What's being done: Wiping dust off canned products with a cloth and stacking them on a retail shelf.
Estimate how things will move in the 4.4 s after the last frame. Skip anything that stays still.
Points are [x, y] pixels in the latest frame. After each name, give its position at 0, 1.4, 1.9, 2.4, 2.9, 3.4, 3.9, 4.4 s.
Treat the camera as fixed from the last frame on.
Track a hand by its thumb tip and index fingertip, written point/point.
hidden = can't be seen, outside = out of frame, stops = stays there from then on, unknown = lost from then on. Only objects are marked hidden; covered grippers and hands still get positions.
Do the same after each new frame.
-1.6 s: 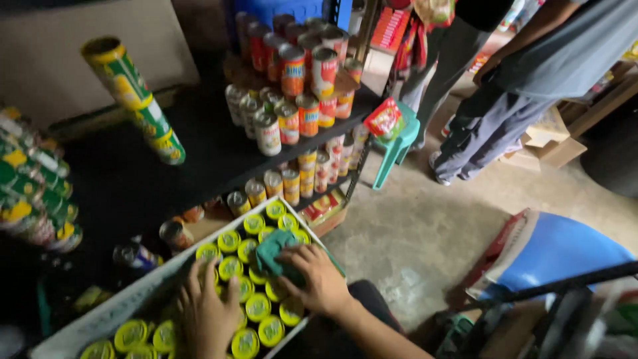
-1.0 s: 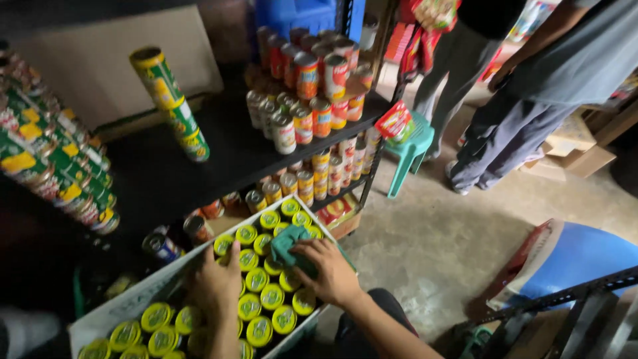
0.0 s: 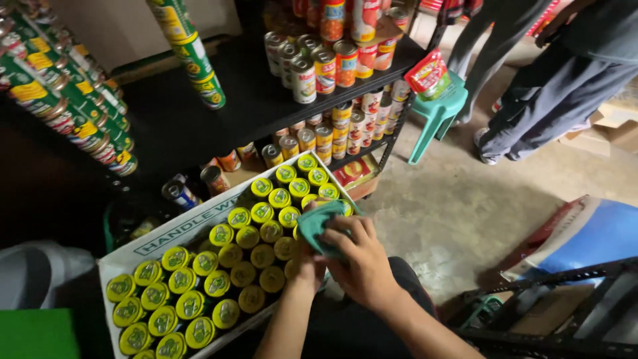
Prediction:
teal cleaning cloth: [321, 225] [325, 222] [302, 191] [299, 199] [299, 204] [299, 209] [295, 210] [308, 196]
green sardine can with yellow lid: [311, 227] [317, 201] [289, 180] [291, 186] [290, 187] [287, 190] [282, 191] [283, 187]
left hand: [308, 208]/[327, 203] [308, 196]/[317, 199] [291, 177]/[288, 167] [275, 176]/[291, 169] [276, 177]/[288, 167] [271, 182]/[287, 174] [255, 177]/[288, 179] [285, 196]/[288, 189]
right hand: [318, 259]/[321, 232] [320, 246]/[326, 220] [304, 202]/[311, 188] [300, 212]/[303, 197] [298, 220]/[304, 207] [298, 222]/[307, 213] [298, 217]/[305, 210] [308, 206]/[308, 188]

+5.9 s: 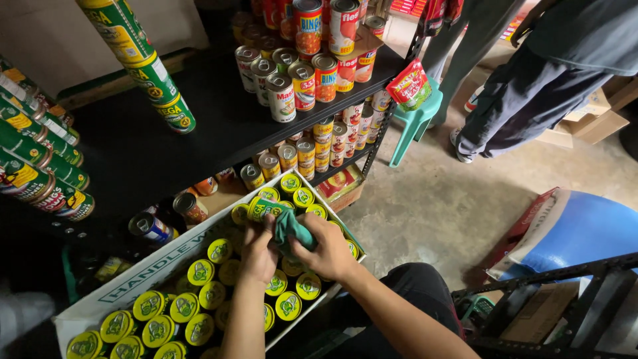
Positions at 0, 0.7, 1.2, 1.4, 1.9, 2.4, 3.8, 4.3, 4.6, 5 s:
teal cleaning cloth: [291, 229] [303, 227] [302, 223] [298, 225] [295, 225] [297, 223] [294, 229] [289, 228] [305, 229] [304, 209]
green sardine can with yellow lid: [266, 211] [266, 210] [282, 230] [282, 232] [279, 230] [279, 233] [257, 201] [262, 205] [268, 203] [271, 195]
left hand: [271, 220]/[267, 213] [275, 214]/[268, 206] [310, 230]/[292, 202] [306, 227]/[291, 203] [300, 225]/[284, 200] [283, 226]/[287, 203] [276, 210]/[243, 197] [271, 212]/[252, 205] [276, 206]/[252, 203] [277, 206]/[265, 191]
right hand: [290, 242]/[292, 228] [305, 234]/[307, 227] [298, 236]/[292, 210] [298, 241]/[289, 215] [295, 240]/[286, 218] [299, 235]/[292, 217] [302, 218]/[303, 212] [292, 225]/[295, 222] [300, 221]/[301, 211] [297, 224]/[298, 194]

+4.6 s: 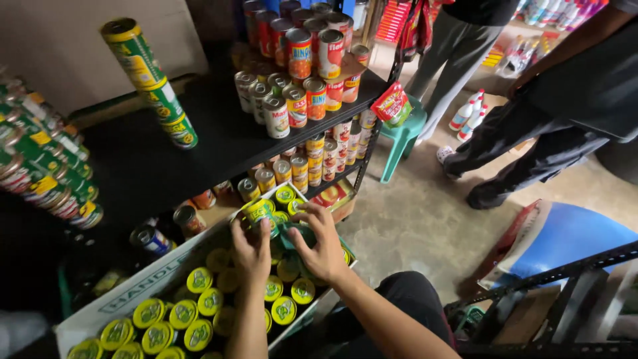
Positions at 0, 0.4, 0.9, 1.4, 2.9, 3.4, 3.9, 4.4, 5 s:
teal cleaning cloth: [297, 239] [296, 221] [298, 249] [298, 249] [298, 249] [298, 249] [298, 249] [279, 241] [284, 225]
green sardine can with yellow lid: [261, 214] [265, 207] [201, 167] [219, 131] [223, 121] stops
stack of three green sardine cans: [155, 92] [155, 92] [155, 92] [155, 92] [74, 102] [74, 100] [61, 91] stops
left hand: [269, 217]/[246, 216] [270, 217]/[258, 204] [224, 174]/[189, 155] [197, 174]/[192, 155] [197, 190]/[167, 178] [190, 188]/[170, 179] [160, 163]/[148, 156] [169, 169]/[159, 147] [218, 234]/[203, 248]
right hand: [291, 230]/[292, 220] [289, 233]/[289, 205] [215, 193]/[210, 159] [226, 157]/[231, 129] [93, 135]/[103, 116] [94, 132]/[107, 117] [130, 146]/[133, 115] [268, 248]/[261, 229] [288, 238]/[286, 209]

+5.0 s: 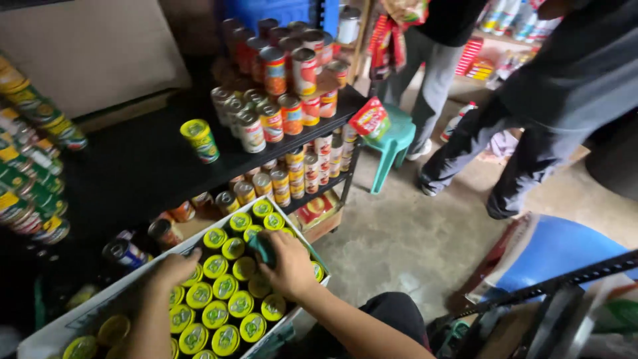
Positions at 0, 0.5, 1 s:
left hand: [198, 251]/[184, 265] [211, 261]/[208, 269] [198, 252]/[194, 262]

